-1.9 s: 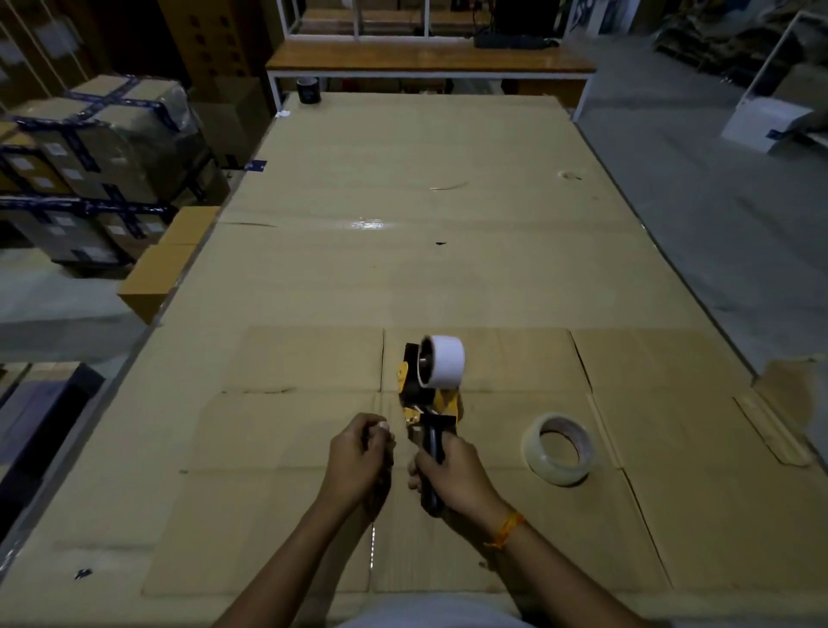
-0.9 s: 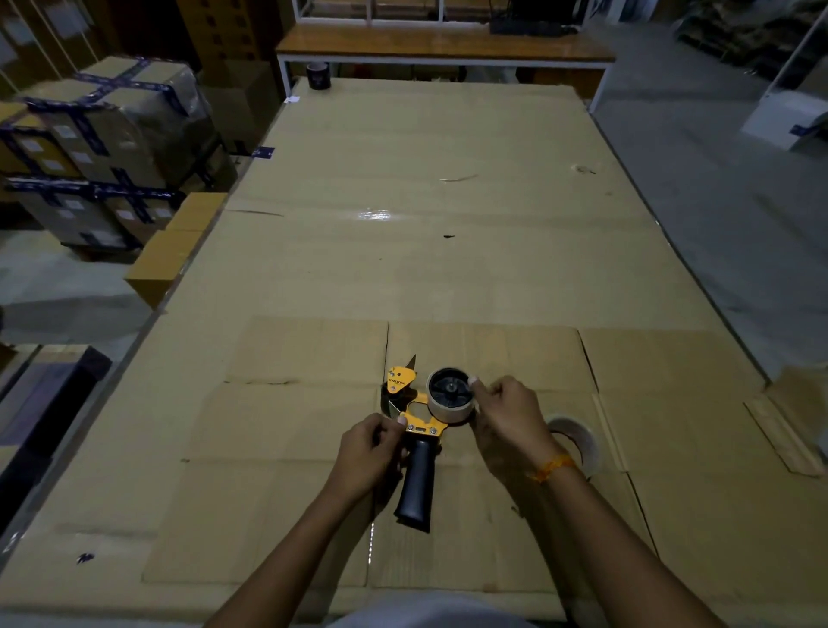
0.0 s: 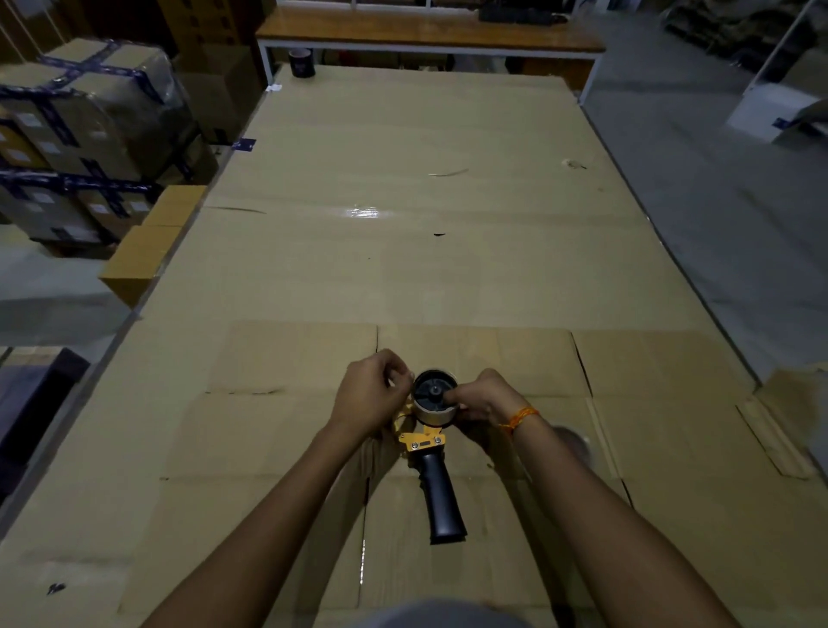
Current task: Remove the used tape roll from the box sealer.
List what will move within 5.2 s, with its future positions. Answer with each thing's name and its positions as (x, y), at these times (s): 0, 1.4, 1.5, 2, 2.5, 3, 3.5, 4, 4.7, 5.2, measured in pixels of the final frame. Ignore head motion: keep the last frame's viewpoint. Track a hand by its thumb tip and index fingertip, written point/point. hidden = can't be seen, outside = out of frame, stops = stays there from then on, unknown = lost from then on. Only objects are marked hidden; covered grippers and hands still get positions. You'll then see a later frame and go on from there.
yellow and black tape gun: (422, 440) (420, 447) (418, 445) (395, 454) (403, 439) (404, 438) (400, 444) (398, 447) (395, 447) (408, 448)
empty white tape core: (435, 396) (428, 392) (425, 390) (411, 396) (415, 375) (413, 373) (411, 378) (398, 376) (396, 378) (353, 342)
left hand: (407, 373)/(403, 374) (411, 384)/(397, 380) (412, 381)/(399, 374) (394, 376)/(412, 372) (438, 409)/(423, 361) (433, 406)/(420, 356) (429, 412)/(409, 364) (418, 411)/(397, 366) (417, 408)/(389, 365) (381, 369)/(347, 339)
right hand: (443, 405)/(463, 395) (440, 400)/(456, 395) (437, 394)/(450, 394) (415, 431)/(419, 381) (426, 411)/(423, 366) (433, 408)/(425, 354) (431, 412)/(424, 355) (423, 413)/(414, 358) (421, 415)/(416, 366) (439, 427)/(439, 370)

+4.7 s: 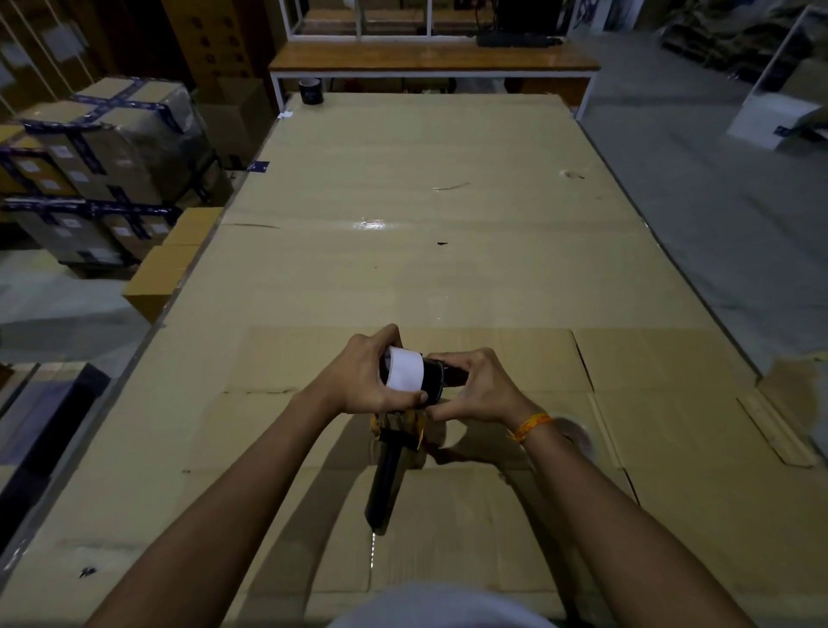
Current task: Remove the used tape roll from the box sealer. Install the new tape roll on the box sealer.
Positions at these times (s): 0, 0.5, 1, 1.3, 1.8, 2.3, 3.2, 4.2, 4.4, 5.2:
yellow and black tape gun: (401, 430) (414, 435) (414, 442) (407, 444) (408, 432) stops
empty white tape core: (402, 370) (362, 337) (388, 349) (408, 354) (416, 353) (471, 350) (532, 386) stops
clear tape roll: (564, 445) (564, 445) (564, 445) (564, 445) (564, 445) (564, 445) (560, 448) (451, 386) (418, 373) (393, 378)
left hand: (422, 397)/(395, 358) (387, 359)/(356, 334) (410, 377)/(381, 338) (432, 382)/(405, 339) (430, 376)/(396, 337) (488, 371)/(455, 323) (450, 433)/(453, 418) (397, 447)/(394, 427) (380, 453)/(376, 436) (365, 429)/(357, 410)
right hand: (426, 405)/(420, 361) (444, 417)/(443, 365) (444, 437)/(449, 386) (436, 421)/(429, 373) (451, 382)/(446, 330) (464, 383)/(472, 321) (536, 444)/(582, 394) (443, 420)/(452, 353) (412, 401)/(425, 338) (383, 404)/(390, 345)

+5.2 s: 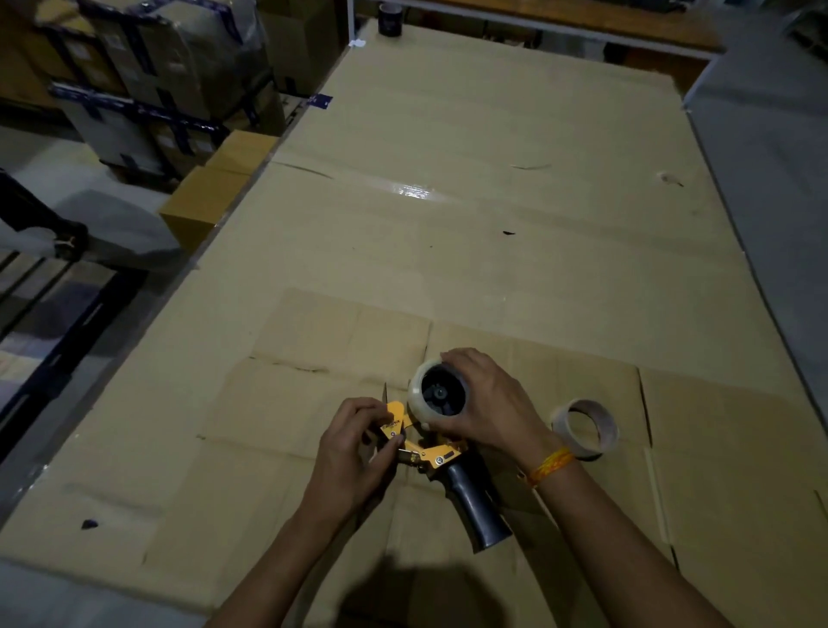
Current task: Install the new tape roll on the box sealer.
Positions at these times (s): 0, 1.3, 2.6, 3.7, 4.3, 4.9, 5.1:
yellow and black tape gun: (440, 454) (434, 456) (406, 478) (414, 472) (416, 476) (422, 482) (421, 482)
clear tape roll: (440, 392) (438, 424) (447, 450) (447, 441) (446, 439) (439, 443) (434, 441)
left hand: (398, 442)/(393, 419) (389, 438)/(384, 420) (374, 452)/(380, 457) (419, 452)/(409, 437) (411, 458)/(404, 449) (410, 464)/(400, 458) (410, 468)/(401, 463)
right hand: (424, 420)/(442, 352) (430, 424)/(413, 379) (427, 465)/(434, 444) (462, 457)/(452, 444) (468, 463)/(457, 429) (416, 522)/(445, 515) (413, 507)/(428, 510)

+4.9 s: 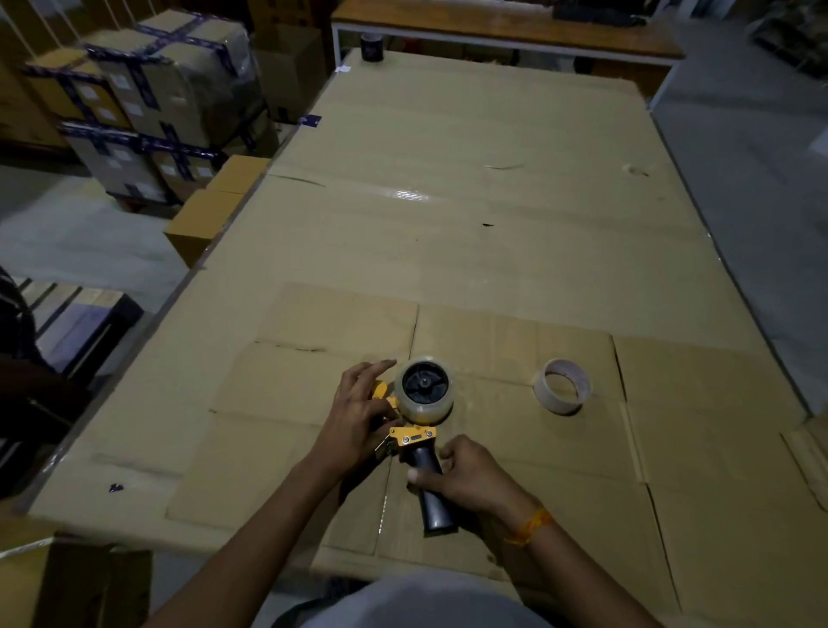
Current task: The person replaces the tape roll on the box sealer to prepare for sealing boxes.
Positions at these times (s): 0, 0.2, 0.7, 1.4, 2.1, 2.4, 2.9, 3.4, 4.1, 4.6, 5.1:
yellow and black tape gun: (414, 435) (414, 435) (415, 435) (427, 432) (459, 424) (468, 425) stops
clear tape roll: (424, 390) (420, 388) (420, 388) (433, 385) (453, 380) stops
left hand: (403, 421)/(394, 417) (403, 424)/(395, 421) (398, 431)/(393, 437) (393, 434)/(391, 439) (377, 426)/(368, 424) (383, 421)/(382, 416) (389, 407)/(390, 398) (391, 396)/(397, 399) (387, 391)/(377, 376) (406, 381)/(384, 376) (405, 374)/(382, 372)
right hand: (410, 468)/(436, 463) (407, 456)/(421, 461) (410, 455)/(422, 459) (427, 452)/(438, 456) (469, 448)/(471, 443) (479, 452)/(479, 441) (486, 452)/(484, 438) (485, 454)/(489, 444) (456, 452)/(486, 437) (449, 445)/(507, 456) (449, 441)/(504, 461)

